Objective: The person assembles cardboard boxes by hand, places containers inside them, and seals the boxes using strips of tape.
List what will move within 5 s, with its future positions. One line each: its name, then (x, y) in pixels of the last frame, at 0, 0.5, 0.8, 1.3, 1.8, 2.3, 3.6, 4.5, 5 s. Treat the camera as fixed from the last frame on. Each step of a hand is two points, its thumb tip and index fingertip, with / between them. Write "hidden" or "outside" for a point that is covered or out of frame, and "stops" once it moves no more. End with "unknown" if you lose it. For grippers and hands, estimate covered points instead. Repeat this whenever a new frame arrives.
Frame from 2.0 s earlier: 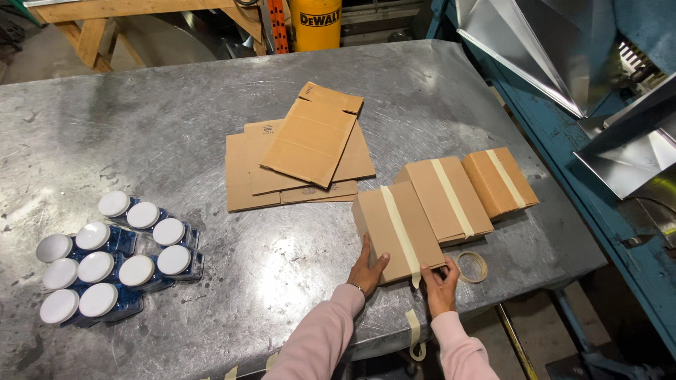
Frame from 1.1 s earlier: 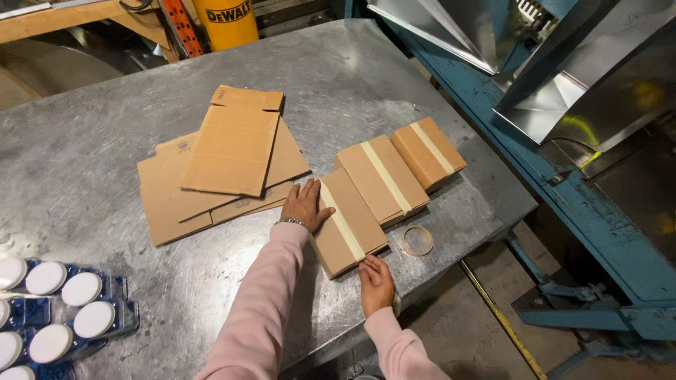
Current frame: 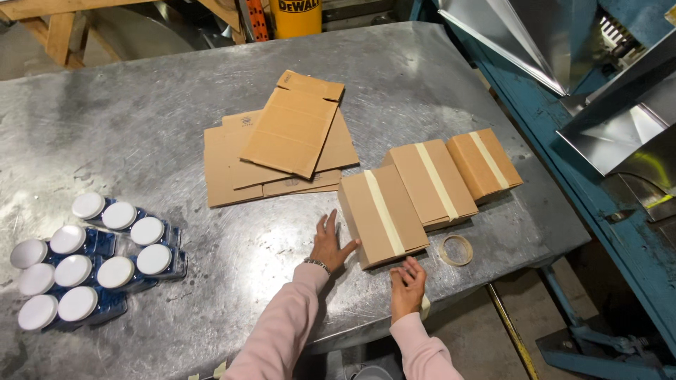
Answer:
long narrow cardboard box: (295, 125) (295, 125) (295, 125) (288, 120) (287, 121) (275, 158) (260, 223) (252, 254) (259, 264)
left hand: (359, 240)/(334, 209) (363, 248)/(345, 223) (306, 248)/(298, 234) (243, 265)/(232, 254) (242, 251)/(232, 241) (231, 238)/(219, 224) (267, 298)/(266, 273) (227, 262)/(213, 231) (201, 275)/(198, 266)
right hand: (393, 269)/(413, 258) (390, 271)/(394, 264) (316, 237)/(312, 236) (297, 165)/(306, 167) (293, 165)/(300, 168) (282, 215)/(293, 204) (235, 272)/(284, 215) (250, 262)/(264, 229) (298, 225)/(284, 227)

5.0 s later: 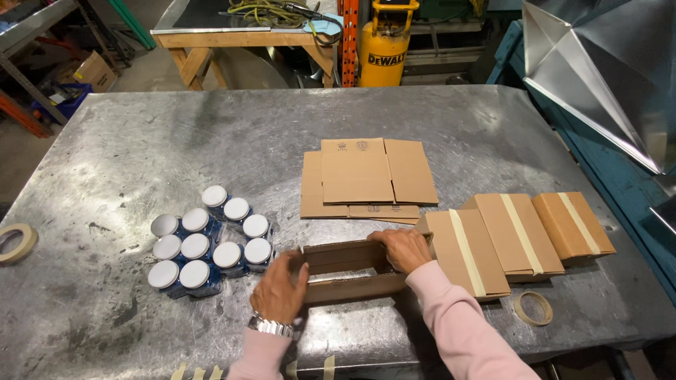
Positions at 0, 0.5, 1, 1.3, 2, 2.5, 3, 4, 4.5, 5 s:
left hand: (307, 268)/(301, 260) (277, 247)/(274, 249) (275, 252)/(266, 253) (290, 249)/(289, 252) (304, 265)/(276, 219) (299, 268)/(291, 250) (308, 273)/(298, 252) (303, 279)/(299, 268) (328, 297)/(315, 277) (309, 300)/(316, 280)
right hand: (391, 243)/(376, 243) (420, 275)/(426, 255) (425, 275)/(430, 255) (406, 271)/(405, 261) (400, 272)/(414, 232) (400, 270)/(398, 251) (399, 289)/(400, 264) (396, 292)/(399, 265) stops

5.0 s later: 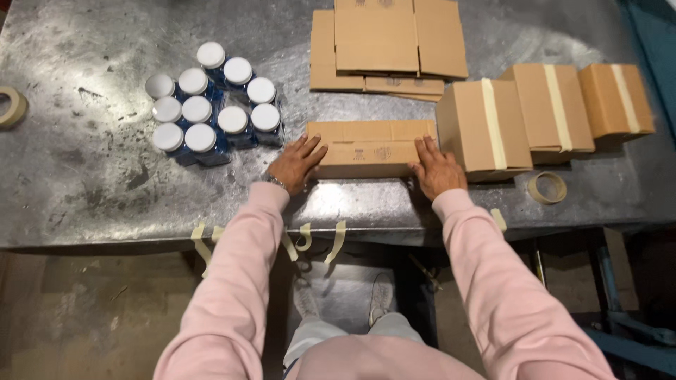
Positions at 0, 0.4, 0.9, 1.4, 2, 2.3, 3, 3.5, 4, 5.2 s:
strip of masking tape: (243, 245) (243, 245) (243, 245) (243, 245) (243, 245) (243, 245) (246, 247) (241, 268) (243, 272) (202, 280)
left hand: (323, 168)/(330, 149) (360, 173)/(343, 149) (358, 199)/(345, 176) (317, 226)/(305, 205) (261, 269)/(266, 264) (253, 274)/(258, 268) (259, 274)/(261, 275) (261, 304)/(259, 307) (264, 309)/(262, 312) (215, 295)/(211, 294)

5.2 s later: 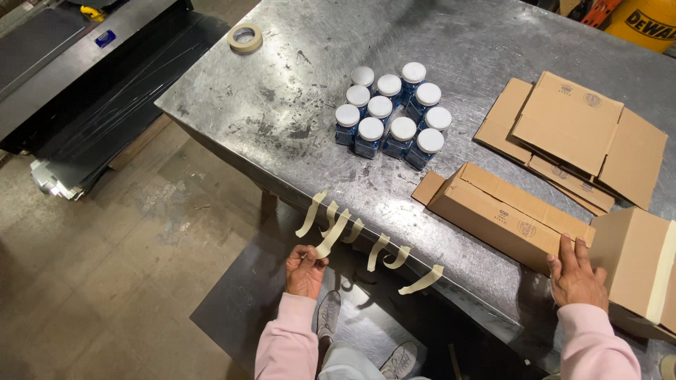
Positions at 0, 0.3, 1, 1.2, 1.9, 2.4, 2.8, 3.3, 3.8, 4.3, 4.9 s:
strip of masking tape: (333, 234) (341, 229) (462, 255) (542, 290) (508, 214) (476, 205) (480, 205) (480, 208) (513, 216) (535, 209) (534, 212)
left hand: (312, 254)/(309, 252) (332, 245)/(327, 243) (457, 251)/(452, 245) (533, 280)/(530, 268) (468, 175)/(469, 174) (456, 175)/(457, 174) (462, 182)/(467, 182) (473, 193)/(464, 192) (472, 193)/(465, 191) (472, 192)/(466, 190) (472, 192)/(471, 185)
right hand: (556, 256)/(565, 236) (558, 257)/(566, 237) (557, 255)/(565, 237) (556, 254)/(569, 236) (558, 258)/(568, 238) (560, 256)/(570, 237) (559, 256)/(571, 236) (507, 253)/(511, 241) (504, 230)/(496, 226) (591, 228)/(588, 218) (594, 238)/(589, 237)

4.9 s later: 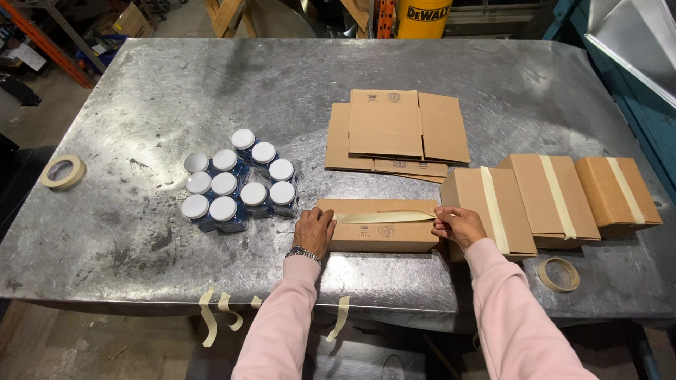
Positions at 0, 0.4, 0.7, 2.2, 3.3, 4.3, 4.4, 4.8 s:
strip of masking tape: (382, 217) (383, 219) (383, 220) (390, 219) (374, 220) (374, 217) (374, 215) (376, 230)
left hand: (335, 221)/(332, 216) (335, 222)/(334, 215) (334, 223)/(333, 215) (346, 223)/(343, 221) (312, 212)/(314, 212) (307, 209)/(311, 217) (310, 200)/(312, 216) (318, 215)/(317, 218)
right hand: (437, 212)/(435, 212) (435, 211)/(442, 214) (450, 211)/(453, 209) (362, 251)/(360, 224) (414, 228)/(427, 213) (435, 210)/(436, 217) (432, 207)/(433, 220) (451, 200)/(444, 216)

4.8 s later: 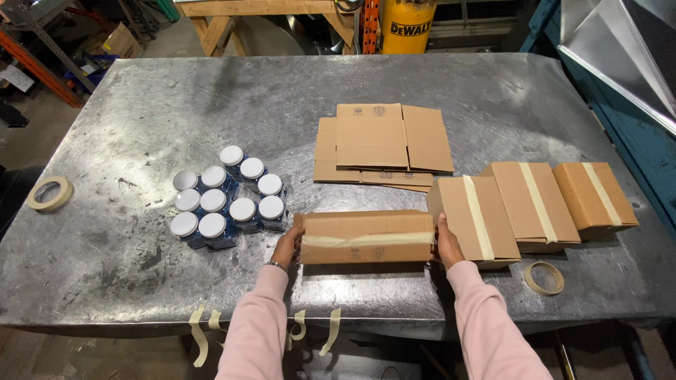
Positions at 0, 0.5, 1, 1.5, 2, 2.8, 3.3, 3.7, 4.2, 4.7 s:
left hand: (309, 227)/(308, 230) (308, 257)/(299, 223) (290, 240)/(289, 245) (296, 236)/(292, 237) (307, 260)/(298, 239) (326, 257)/(316, 253) (328, 257)/(314, 249) (324, 265)/(301, 234) (330, 257)/(304, 238) (326, 267)/(318, 255)
right hand: (437, 208)/(432, 224) (441, 216)/(427, 227) (434, 239)/(427, 250) (431, 247)/(436, 230) (423, 242)/(415, 214) (415, 222)/(408, 211) (422, 241)/(429, 224) (394, 267)/(406, 251) (396, 266)/(416, 239) (401, 263)/(427, 242)

